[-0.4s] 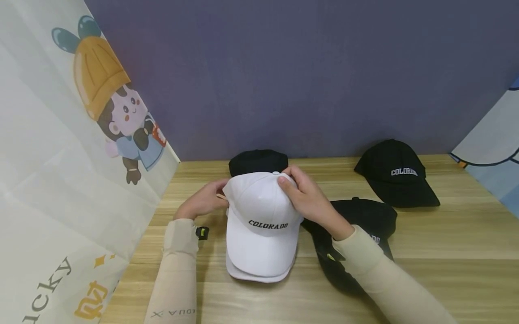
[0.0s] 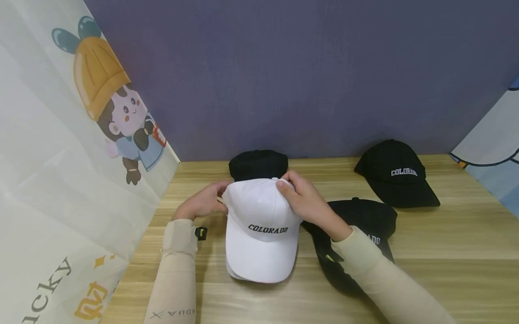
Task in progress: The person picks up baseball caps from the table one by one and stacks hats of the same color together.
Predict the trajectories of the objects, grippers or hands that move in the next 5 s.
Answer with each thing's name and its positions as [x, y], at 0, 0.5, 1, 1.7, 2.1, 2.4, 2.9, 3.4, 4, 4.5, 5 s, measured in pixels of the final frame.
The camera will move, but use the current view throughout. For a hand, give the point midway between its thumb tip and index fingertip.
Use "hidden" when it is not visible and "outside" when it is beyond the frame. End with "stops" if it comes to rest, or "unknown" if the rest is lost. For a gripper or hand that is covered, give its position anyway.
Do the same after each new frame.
left hand: [237, 203] [237, 212] [236, 213] [247, 203] [259, 201] [263, 203] [263, 205] [263, 204] [262, 204] stops
right hand: [280, 185] [278, 189] [277, 190] [275, 191] [275, 193] [273, 195] [272, 197] [276, 203] [280, 209] stops

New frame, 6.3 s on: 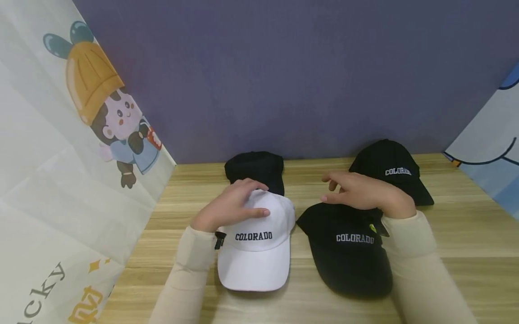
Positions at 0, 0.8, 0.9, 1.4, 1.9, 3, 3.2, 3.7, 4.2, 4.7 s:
black COLORADO cap: [346, 245] [346, 245] [348, 244] [345, 239] [340, 232] stops
left hand: [270, 203] [281, 213] [281, 213] [283, 211] [280, 209] [255, 195] [246, 192] [226, 188] [228, 170] [232, 163]
right hand: [325, 189] [357, 201] [357, 202] [354, 202] [350, 195] [360, 192] stops

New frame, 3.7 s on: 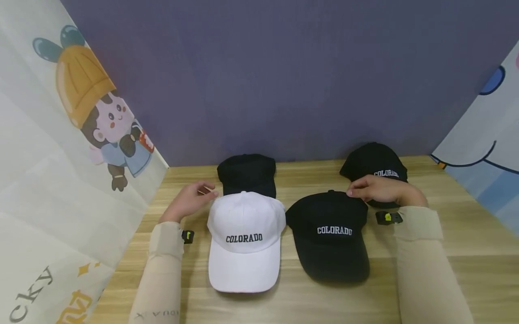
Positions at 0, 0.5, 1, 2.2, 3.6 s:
left hand: [218, 191] [220, 172] [225, 165] [223, 165] unknown

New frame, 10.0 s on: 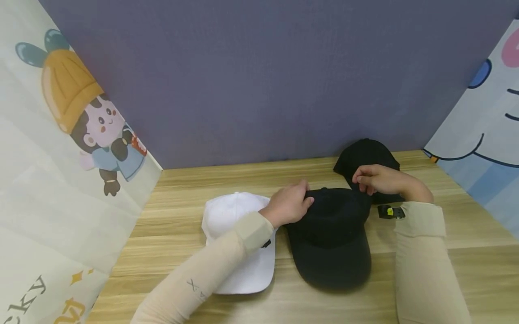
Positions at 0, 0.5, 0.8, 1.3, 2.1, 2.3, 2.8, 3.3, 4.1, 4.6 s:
left hand: [315, 195] [322, 209] [327, 226] [339, 235] [336, 249] [336, 256] [335, 268] [336, 272] [333, 263] unknown
right hand: [360, 182] [357, 182] [357, 182] [356, 181] [369, 180] [374, 179] [381, 190] [381, 194] stops

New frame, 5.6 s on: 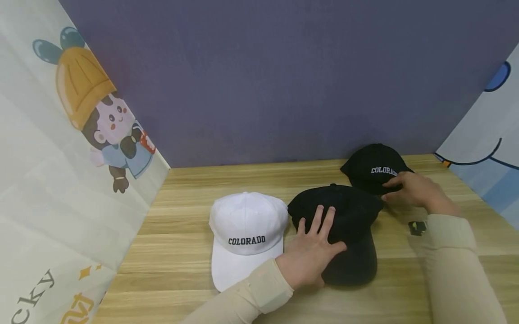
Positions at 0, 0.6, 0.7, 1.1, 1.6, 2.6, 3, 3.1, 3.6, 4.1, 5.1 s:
black COLORADO cap: [377, 169] [375, 169] [375, 169] [377, 170] [380, 171] [379, 160] [382, 155] [384, 151] [390, 138] [395, 141] hidden
right hand: [387, 193] [389, 179] [391, 177] [397, 169] [408, 161] [416, 146] [424, 139] [427, 137] [451, 126] [477, 122] unknown

